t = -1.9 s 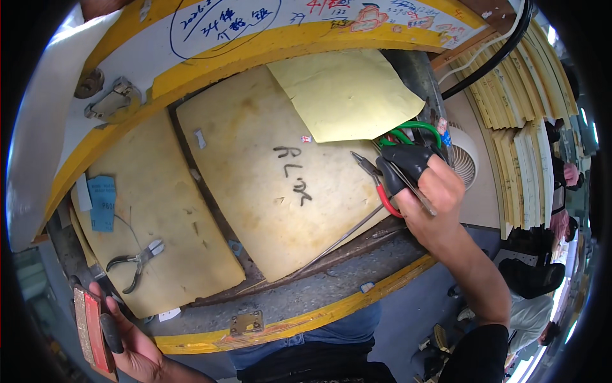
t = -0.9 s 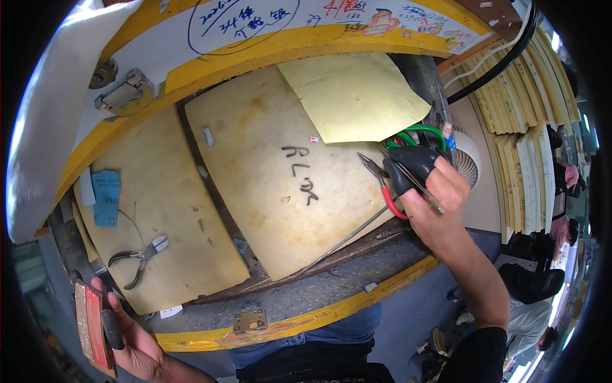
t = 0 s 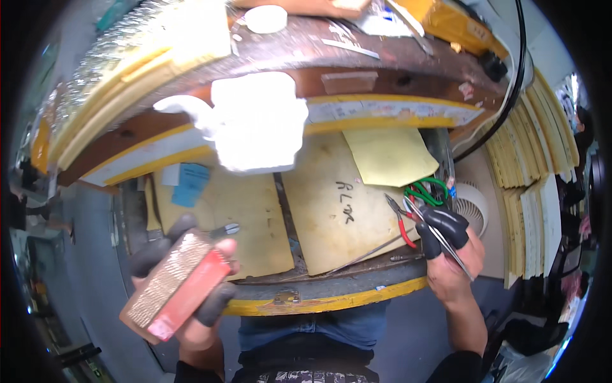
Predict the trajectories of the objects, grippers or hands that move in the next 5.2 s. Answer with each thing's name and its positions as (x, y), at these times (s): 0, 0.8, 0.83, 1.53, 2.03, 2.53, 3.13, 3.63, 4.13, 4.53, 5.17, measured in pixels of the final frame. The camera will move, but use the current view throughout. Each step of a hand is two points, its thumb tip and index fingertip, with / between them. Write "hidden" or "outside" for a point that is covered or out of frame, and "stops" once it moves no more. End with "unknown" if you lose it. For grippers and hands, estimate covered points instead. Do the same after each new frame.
red box with wooden block of small metal parts: (178, 285) (196, 217) (198, 216) (190, 222) (192, 224) (201, 223) (216, 220) (220, 219) (217, 221) (216, 220) (223, 219)
metal tweezers: (441, 239) (308, 274) (307, 270) (292, 273) (292, 272) (298, 268) (308, 259) (304, 259) (307, 262) (303, 257) (305, 256)
left hand: (221, 291)/(165, 229) (252, 233)/(197, 173) (254, 233)/(198, 173) (235, 224)/(218, 169) (236, 226)/(221, 172) (211, 212)/(234, 156) (221, 216)/(240, 169) (254, 231)/(245, 175) (232, 217)/(228, 171) (246, 219)/(240, 164) (256, 225)/(239, 164)
right hand: (423, 230)/(430, 216) (279, 257)/(240, 229) (279, 256)/(237, 227) (271, 256)/(236, 227) (269, 257)/(230, 222) (261, 251)/(237, 228) (273, 247)/(242, 211) (270, 246)/(240, 210) stops

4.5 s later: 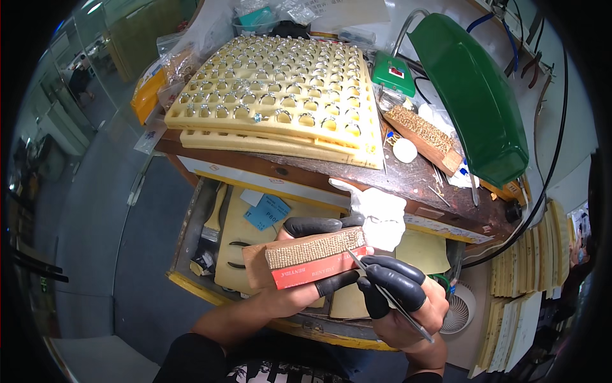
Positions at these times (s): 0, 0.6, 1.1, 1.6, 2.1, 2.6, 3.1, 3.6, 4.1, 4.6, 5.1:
red box with wooden block of small metal parts: (312, 258) (312, 258) (313, 257) (312, 257) (313, 257) (312, 259) (312, 257) (306, 257) (287, 265) (270, 272) (261, 270)
metal tweezers: (388, 296) (389, 296) (388, 296) (388, 296) (389, 295) (388, 296) (388, 296) (416, 308) (424, 316) (428, 325) (422, 282)
left hand: (337, 266)/(341, 228) (336, 271)/(339, 227) (337, 270)/(337, 224) (334, 270)/(337, 228) (334, 266)/(340, 229) (340, 271)/(344, 238) (334, 263)/(341, 230) (341, 279)/(329, 229) (315, 286)/(301, 236) (290, 287)/(278, 240) (274, 283)/(262, 240)
right hand: (363, 287)/(370, 267) (363, 286)/(370, 266) (360, 286)/(368, 267) (362, 285)/(368, 268) (362, 285)/(370, 267) (362, 285)/(369, 267) (360, 285)/(368, 266) (388, 300)/(407, 285) (412, 310)/(418, 301) (430, 324)/(423, 324) (429, 295)/(433, 291)

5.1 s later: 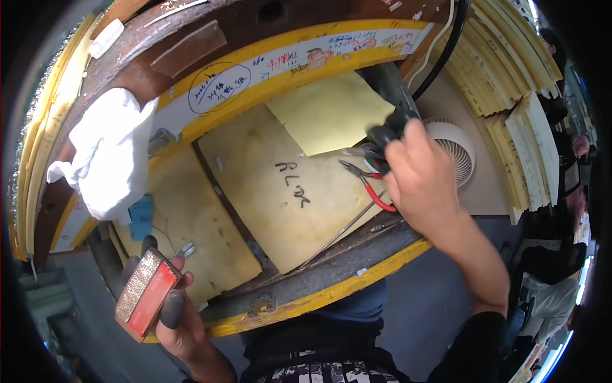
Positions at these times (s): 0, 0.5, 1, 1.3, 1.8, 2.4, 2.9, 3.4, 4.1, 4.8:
red box with wooden block of small metal parts: (147, 293) (146, 297) (151, 293) (151, 298) (149, 292) (147, 293) (144, 291) (135, 293) stops
metal tweezers: (368, 151) (443, 59) hidden hidden hidden (381, 151) (315, 206) (319, 178) (323, 144) (371, 102)
yellow sticker sheet: (330, 113) (406, 78) hidden hidden hidden hidden hidden hidden hidden hidden
red-handled pliers: (368, 183) (368, 183) (368, 183) (368, 183) (368, 183) (378, 194) (367, 216) (355, 238) stops
green-handled scissors: (383, 140) (383, 140) (383, 140) (383, 140) (383, 140) (376, 166) (300, 209) (322, 213) stops
red-handled cutters: hidden (364, 128) (364, 128) (364, 128) (364, 128) (364, 128) (364, 128) (364, 128) (324, 126) (269, 134)
red-handled long-nose pliers: hidden (355, 128) (355, 128) (355, 128) (355, 128) (355, 128) (355, 128) (355, 128) (320, 153) (268, 165)
black-handled pliers: hidden (362, 99) (362, 99) (362, 99) (362, 99) (362, 99) (362, 99) (362, 99) (362, 99) (351, 92)
white glove: hidden (344, 92) (344, 92) (344, 92) (344, 92) (344, 92) (344, 92) (344, 92) (344, 92) (354, 103)
small white card with a hole: hidden hidden hidden hidden hidden hidden hidden hidden (321, 198) (239, 200)
left hand: (166, 298)/(131, 259) (162, 309)/(128, 262) (172, 301)/(132, 254) (176, 303)/(135, 258) (173, 300)/(136, 254) (165, 302)/(135, 257) (160, 306)/(131, 257) (151, 305)/(129, 262) (151, 309)/(128, 261) (151, 311)/(126, 258)
right hand: (393, 164)/(395, 156) (482, 121)/(478, 103) unknown

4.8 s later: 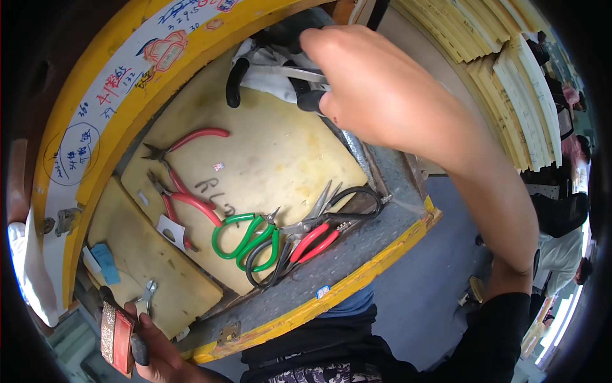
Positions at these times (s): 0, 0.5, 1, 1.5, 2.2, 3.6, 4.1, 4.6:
metal tweezers: (292, 73) (280, 91) (274, 83) (264, 83) (290, 68) (324, 195) (279, 231) hidden
black-handled pliers: (256, 69) (262, 71) (267, 72) (268, 69) (272, 69) (189, 238) stops
white glove: (273, 79) (266, 68) (252, 65) (250, 60) (242, 67) (227, 198) stops
yellow foam mat with black lettering: (244, 177) (244, 177) (244, 177) (244, 177) (244, 177) (237, 148) (231, 151) (212, 174)
left hand: (136, 355)/(104, 310) (132, 350)/(104, 308) (132, 341)/(107, 305) (133, 339)/(107, 304) (140, 345)/(108, 309) (134, 341)/(109, 308) (134, 346)/(108, 306) (132, 347)/(106, 309)
right hand: (330, 83)/(324, 68) (313, 91)/(303, 83) (310, 96)/(313, 91) (308, 92)/(298, 74) (321, 104)/(331, 80) (348, 227)/(357, 208) (334, 261)/(336, 244) (359, 217)/(361, 213)

